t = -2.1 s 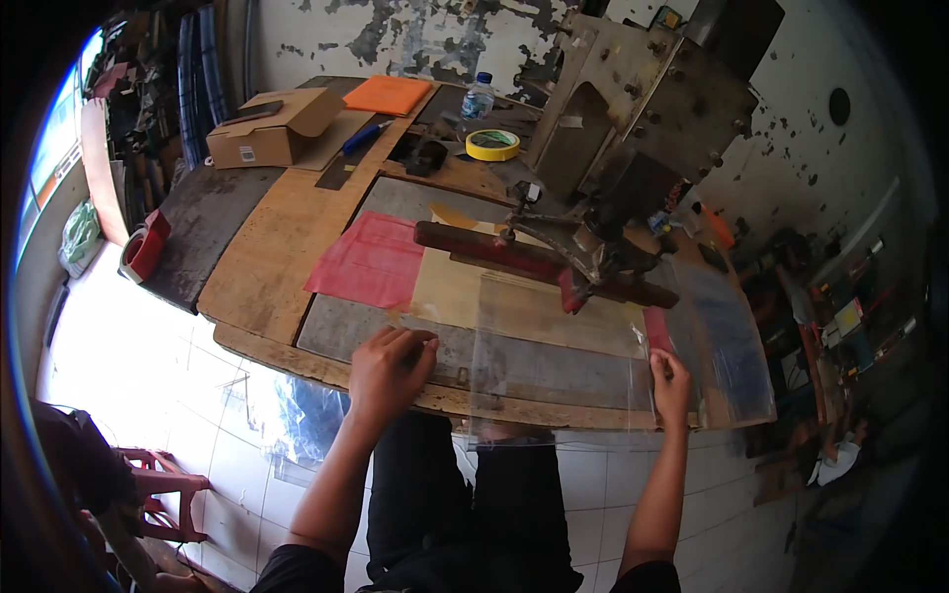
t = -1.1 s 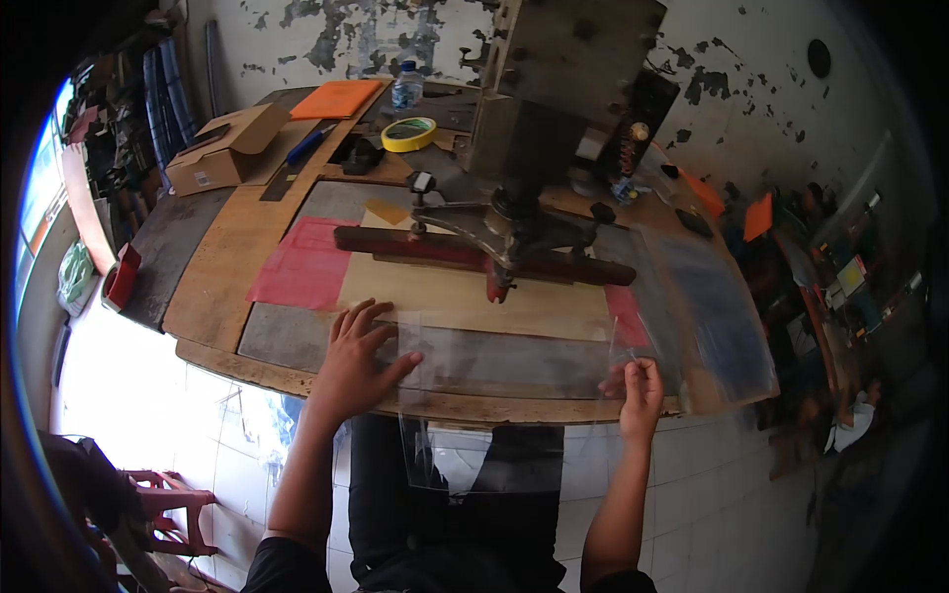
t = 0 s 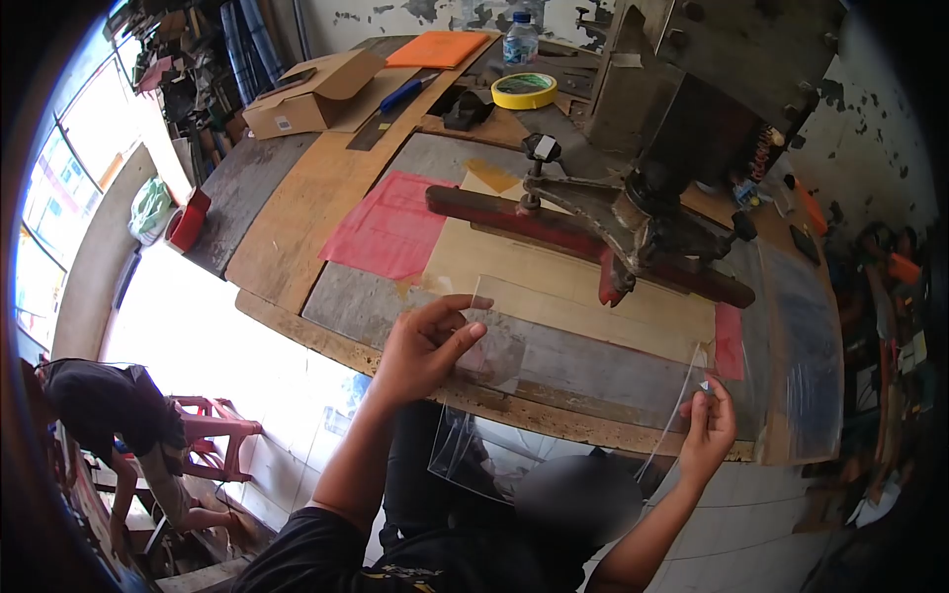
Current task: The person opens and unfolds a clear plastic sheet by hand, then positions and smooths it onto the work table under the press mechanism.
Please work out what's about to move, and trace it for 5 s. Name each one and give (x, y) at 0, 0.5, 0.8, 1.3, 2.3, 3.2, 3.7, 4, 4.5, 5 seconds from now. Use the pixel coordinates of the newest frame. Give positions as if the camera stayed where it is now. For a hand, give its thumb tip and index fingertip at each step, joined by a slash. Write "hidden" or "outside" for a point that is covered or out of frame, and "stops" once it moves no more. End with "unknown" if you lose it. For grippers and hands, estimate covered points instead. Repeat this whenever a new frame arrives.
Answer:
clear plastic sheet: (564, 397) (580, 419) (582, 421) (587, 430) (582, 431) (579, 499) (550, 469) (537, 453) (575, 390) (569, 480)
left hand: (481, 327)/(483, 307) (484, 341)/(491, 322) (480, 330)/(483, 326) (492, 365)/(492, 348) (481, 361)/(478, 323) (544, 492)/(546, 472) (459, 404)/(445, 385) (393, 373)/(396, 355) (402, 373)/(404, 362) (451, 411)/(449, 390)
right hand: (700, 393)/(707, 376) (702, 409)/(708, 389) (706, 420)/(708, 398) (698, 425)/(702, 408) (694, 412)/(706, 399) (623, 494)/(642, 477) (653, 502)/(657, 483) (661, 491)/(631, 482) (653, 494)/(659, 482) (649, 528)/(631, 500)

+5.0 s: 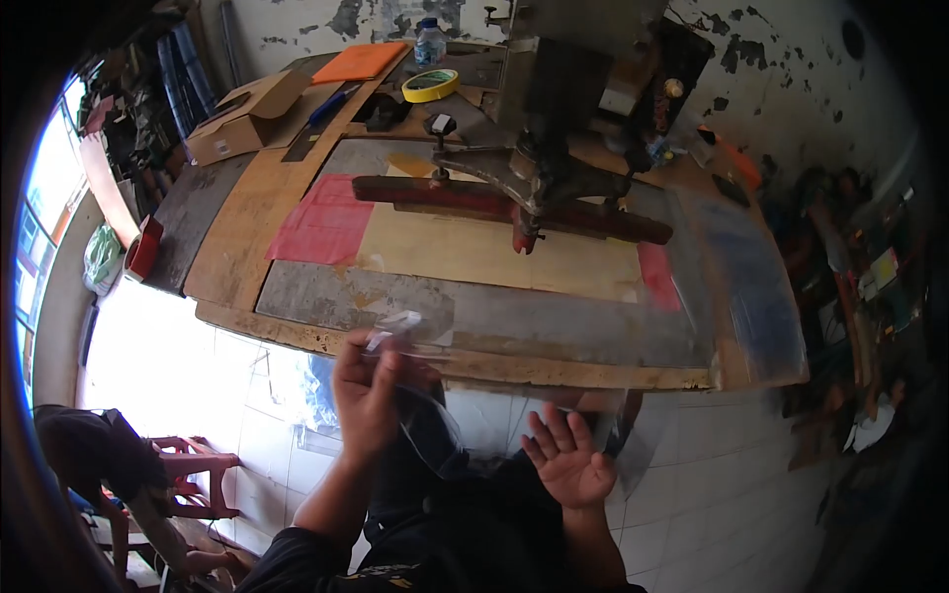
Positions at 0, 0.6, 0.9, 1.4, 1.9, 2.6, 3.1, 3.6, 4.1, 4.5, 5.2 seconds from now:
clear plastic sheet: (512, 408) (598, 426) (602, 427) (602, 426) (597, 434) (601, 434) (599, 426) (597, 422) (584, 414) (545, 399) (516, 407)
left hand: (387, 352)/(385, 337) (490, 417)/(484, 391) (493, 428)/(499, 424) (510, 434)/(506, 428) (492, 458)/(472, 409) (530, 458)/(499, 425) (509, 431)/(503, 400) (513, 408)/(504, 394) (518, 389)/(504, 350) (483, 352)/(488, 347) (479, 333)/(482, 328)
right hand: (612, 456)/(582, 425) (641, 416)/(578, 374) (659, 413)/(604, 366) (665, 413)/(624, 359) (656, 408)/(589, 373) (636, 401)/(585, 366) (637, 406)/(580, 364) (633, 422)/(574, 380) (620, 420)/(574, 371) (643, 404)/(641, 352) (680, 479)/(669, 461)

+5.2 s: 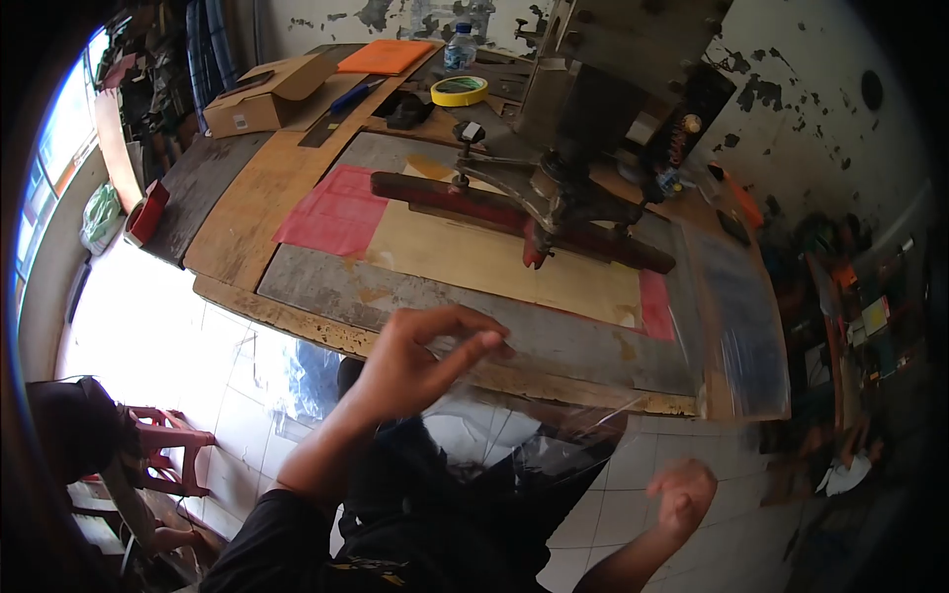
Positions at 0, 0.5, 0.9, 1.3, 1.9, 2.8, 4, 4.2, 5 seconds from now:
clear plastic sheet: (519, 415) (523, 425) (528, 429) (530, 427) (528, 407) (519, 373) (528, 367) stops
left hand: (491, 340)/(493, 336) (515, 400)/(515, 380) (529, 404)/(527, 389) (535, 398)/(528, 388) (450, 374)/(446, 363) (471, 308)/(469, 301) (517, 395)/(505, 321) (517, 392)/(502, 320) (503, 389)/(499, 325)
right hand: (664, 497)/(654, 480) (544, 406)/(558, 395) (562, 399)/(567, 390) (566, 388)/(569, 386) (646, 357)/(642, 359) (601, 371)/(602, 340) (581, 382)/(606, 339) (578, 381)/(602, 340) (569, 384)/(590, 342)

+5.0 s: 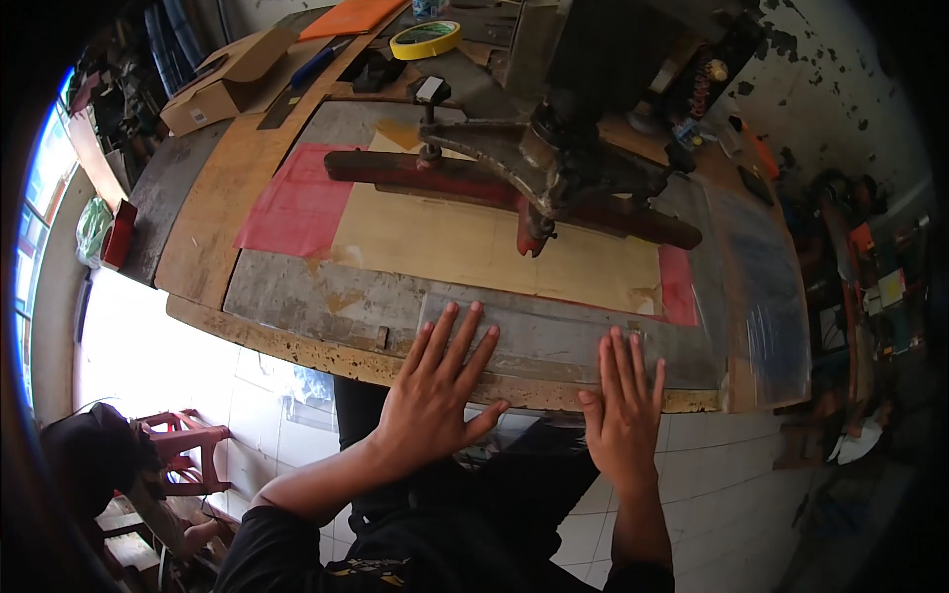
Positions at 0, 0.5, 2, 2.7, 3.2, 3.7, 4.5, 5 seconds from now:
clear plastic sheet: (531, 374) (538, 374) (526, 375) (528, 376) (535, 384) (540, 395) (538, 495) (534, 495)
left hand: (499, 404)/(491, 329) (501, 401)/(494, 328) (573, 428)/(568, 356) (480, 404)/(473, 341) (477, 404)/(471, 341) (474, 406)/(472, 343) (545, 492)/(543, 479) (534, 493)/(532, 483)
right hand: (577, 392)/(603, 341) (592, 390)/(628, 342) (608, 385)/(632, 340) (611, 387)/(634, 342) (614, 392)/(649, 346) (641, 393)/(668, 370) (564, 489)/(589, 470) (561, 481)/(570, 474)

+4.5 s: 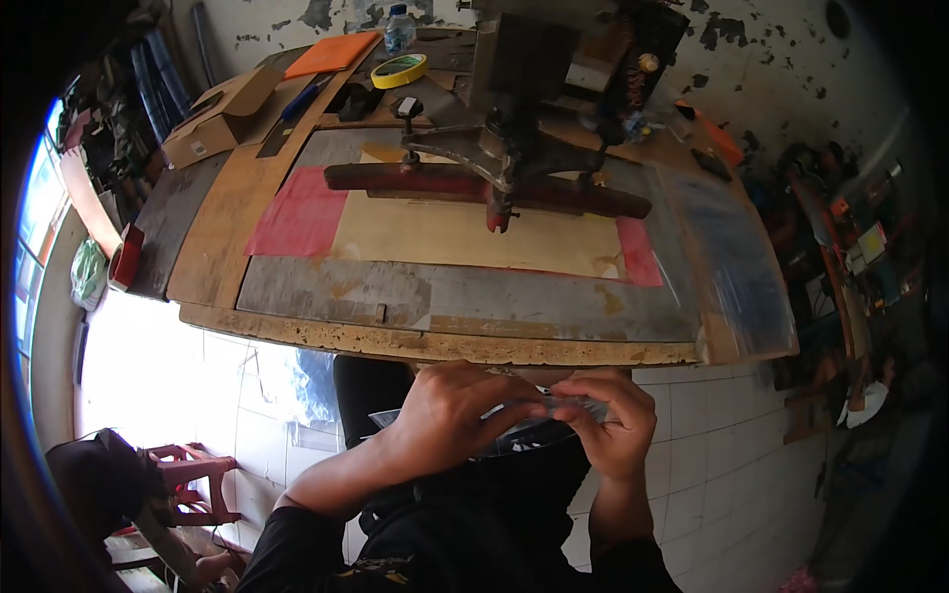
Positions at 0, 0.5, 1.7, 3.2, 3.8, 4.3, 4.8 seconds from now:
clear plastic sheet: (526, 418) (523, 419) (477, 392) (492, 369) (500, 375) (521, 356) (517, 348)
left hand: (533, 415)/(528, 402) (523, 418)/(519, 406) (355, 316)/(366, 314) (419, 324)/(411, 315) (391, 313)/(393, 310) (424, 298)/(417, 289) (432, 311)/(450, 284)
right hand: (549, 410)/(567, 387) (545, 402)/(552, 396) (581, 403)/(593, 333) (575, 411)/(588, 339) (629, 345)/(618, 349) (627, 315)/(638, 297) (627, 312)/(624, 300)

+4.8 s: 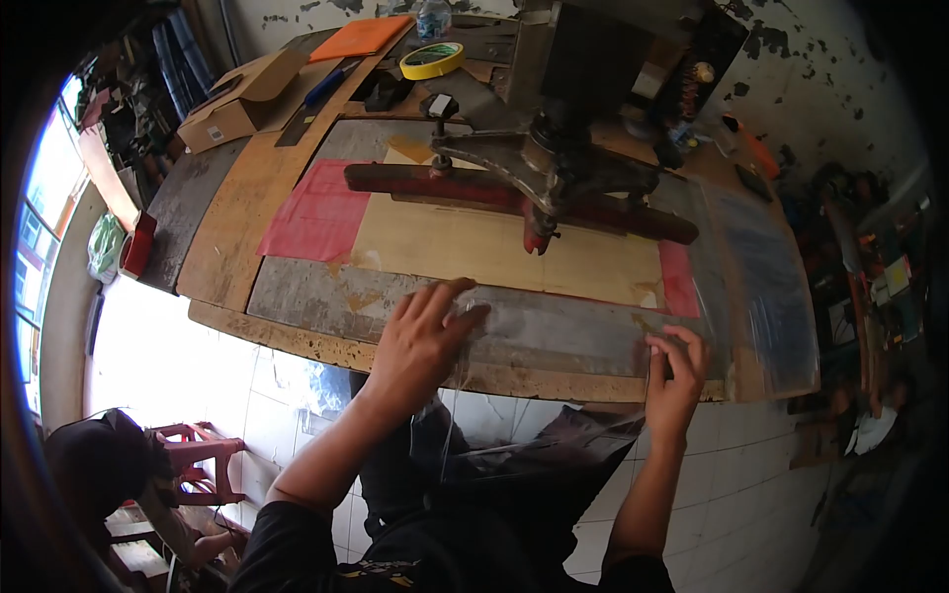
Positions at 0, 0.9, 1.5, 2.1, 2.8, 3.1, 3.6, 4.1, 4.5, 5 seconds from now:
clear plastic sheet: (546, 382) (540, 376) (539, 375) (540, 376) (533, 370) (535, 372) (541, 373) (544, 366) (546, 359) (533, 363)
left hand: (458, 337)/(478, 310) (531, 397)/(517, 325) (534, 397)/(516, 325) (534, 399)/(516, 326) (527, 394)/(514, 325) (527, 395)/(512, 326) (521, 394)/(512, 330) (507, 373)/(506, 329) (504, 373)/(503, 331) (511, 377)/(500, 324)
right hand: (663, 350)/(662, 337) (623, 381)/(642, 341) (622, 379)/(642, 342) (620, 378)/(641, 341) (551, 384)/(579, 325) (606, 384)/(634, 335) (611, 381)/(638, 337) (634, 367)/(638, 338) (641, 368)/(638, 342) (637, 373)/(632, 345)

